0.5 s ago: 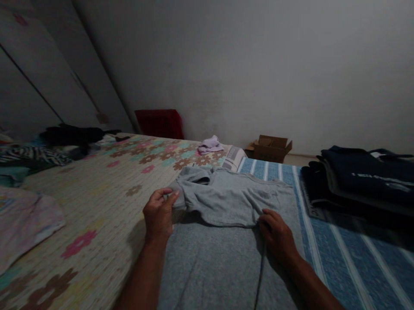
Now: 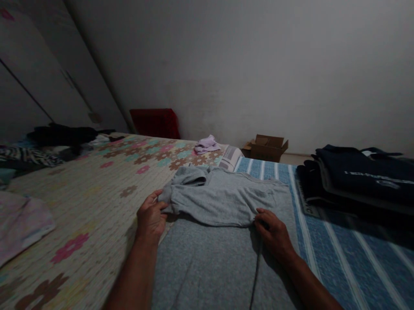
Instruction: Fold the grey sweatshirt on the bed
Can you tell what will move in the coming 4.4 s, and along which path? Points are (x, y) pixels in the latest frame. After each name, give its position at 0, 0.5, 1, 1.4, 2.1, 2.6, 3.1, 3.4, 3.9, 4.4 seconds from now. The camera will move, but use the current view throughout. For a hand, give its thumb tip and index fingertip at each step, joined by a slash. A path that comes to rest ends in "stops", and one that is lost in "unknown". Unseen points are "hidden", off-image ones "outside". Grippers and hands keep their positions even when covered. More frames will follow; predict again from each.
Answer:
left hand: (169, 202)/(163, 191) (173, 202)/(160, 194) (225, 206)/(230, 199) (245, 210)/(250, 204) (244, 211)/(250, 206) stops
right hand: (258, 223)/(254, 221) (257, 223)/(251, 222) (254, 221)/(250, 221) (261, 215)/(255, 213) (270, 186)/(266, 188) (270, 192)/(269, 194) (274, 193)/(269, 190) (277, 192)/(267, 189) (273, 189)/(268, 189) (270, 188)/(267, 185)

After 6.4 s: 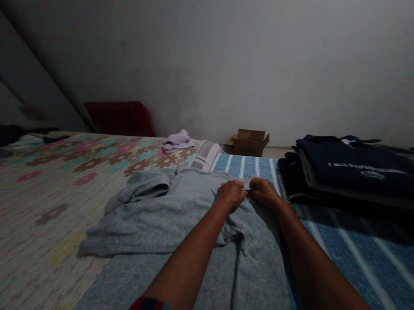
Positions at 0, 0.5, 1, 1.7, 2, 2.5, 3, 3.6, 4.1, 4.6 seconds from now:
left hand: (245, 193)/(244, 193) (242, 193)/(243, 188) (242, 192)/(241, 193) (240, 193)/(234, 193) (238, 191)/(233, 192) (235, 191)/(229, 192) (230, 194)/(222, 195) (222, 194)/(220, 188) (227, 248)/(228, 241) (220, 233)/(221, 239)
right hand: (251, 192)/(249, 191) (255, 192)/(248, 190) (254, 191)/(249, 193) (249, 187)/(249, 189) (250, 186)/(249, 186) (244, 190)/(243, 194) (242, 192)/(240, 194) (233, 199)/(240, 196) stops

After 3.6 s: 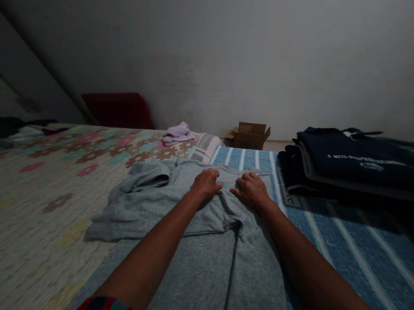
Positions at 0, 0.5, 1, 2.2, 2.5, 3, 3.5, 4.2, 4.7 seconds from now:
grey sweatshirt: (191, 239) (192, 244) (192, 243) (191, 243) (192, 243) (191, 243) (192, 244) (191, 253) (192, 251)
left hand: (221, 185)/(219, 180) (226, 235)/(226, 229) (218, 221)/(220, 227) (223, 233)/(223, 229) (234, 200)/(237, 199) (238, 207)/(233, 191) (241, 212)/(237, 192) (140, 211)/(141, 202) (125, 204)/(116, 211)
right hand: (232, 190)/(239, 187) (231, 191)/(239, 188) (232, 190)/(239, 187) (231, 191)/(239, 188) (234, 191)/(240, 188) (233, 190)/(239, 188) (234, 189)/(239, 188) (230, 200)/(233, 198) (226, 208)/(230, 202)

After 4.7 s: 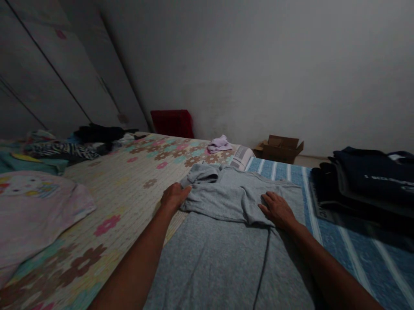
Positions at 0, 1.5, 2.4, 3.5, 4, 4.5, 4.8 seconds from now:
grey sweatshirt: (232, 231) (227, 234) (227, 233) (229, 237) (230, 239) stops
left hand: (191, 187)/(184, 191) (193, 162)/(192, 162) (213, 158)/(212, 157) outside unknown
right hand: (260, 205)/(262, 202) (259, 203)/(260, 198) (257, 222)/(255, 224) (264, 191)/(265, 196) (265, 189)/(265, 192) (267, 188)/(267, 192) (275, 194)/(273, 192)

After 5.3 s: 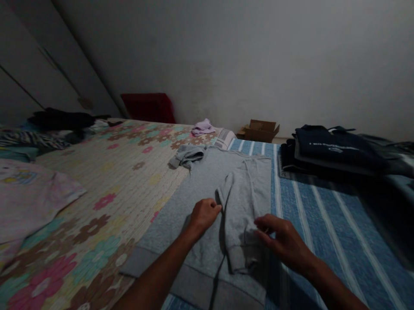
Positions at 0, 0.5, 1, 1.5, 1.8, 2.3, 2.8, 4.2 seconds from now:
left hand: (219, 206)/(218, 212) (224, 205)/(224, 208) (223, 206)/(224, 208) (223, 206)/(222, 202) (223, 205)/(220, 197) (228, 211)/(232, 207) (237, 228)/(235, 225) (248, 225)/(249, 216)
right hand: (258, 231)/(254, 227) (260, 261)/(249, 261) (277, 257)/(271, 261) (272, 263)/(259, 247) (272, 254)/(265, 248) (274, 260)/(262, 250) (257, 259)/(259, 245) (266, 235)/(269, 243)

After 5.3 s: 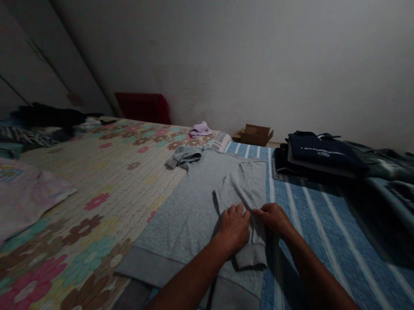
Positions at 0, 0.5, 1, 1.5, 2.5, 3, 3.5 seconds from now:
left hand: (247, 227)/(249, 215) (247, 228)/(249, 216) (247, 224)/(247, 218) (250, 204)/(244, 187) (253, 205)/(240, 187) (253, 207)/(240, 187) (221, 185)/(221, 184)
right hand: (255, 209)/(259, 219) (253, 203)/(256, 212) (251, 193)/(252, 200) (247, 187)/(247, 191) (241, 171)/(244, 177) (238, 163)/(241, 164) (241, 163)/(241, 164)

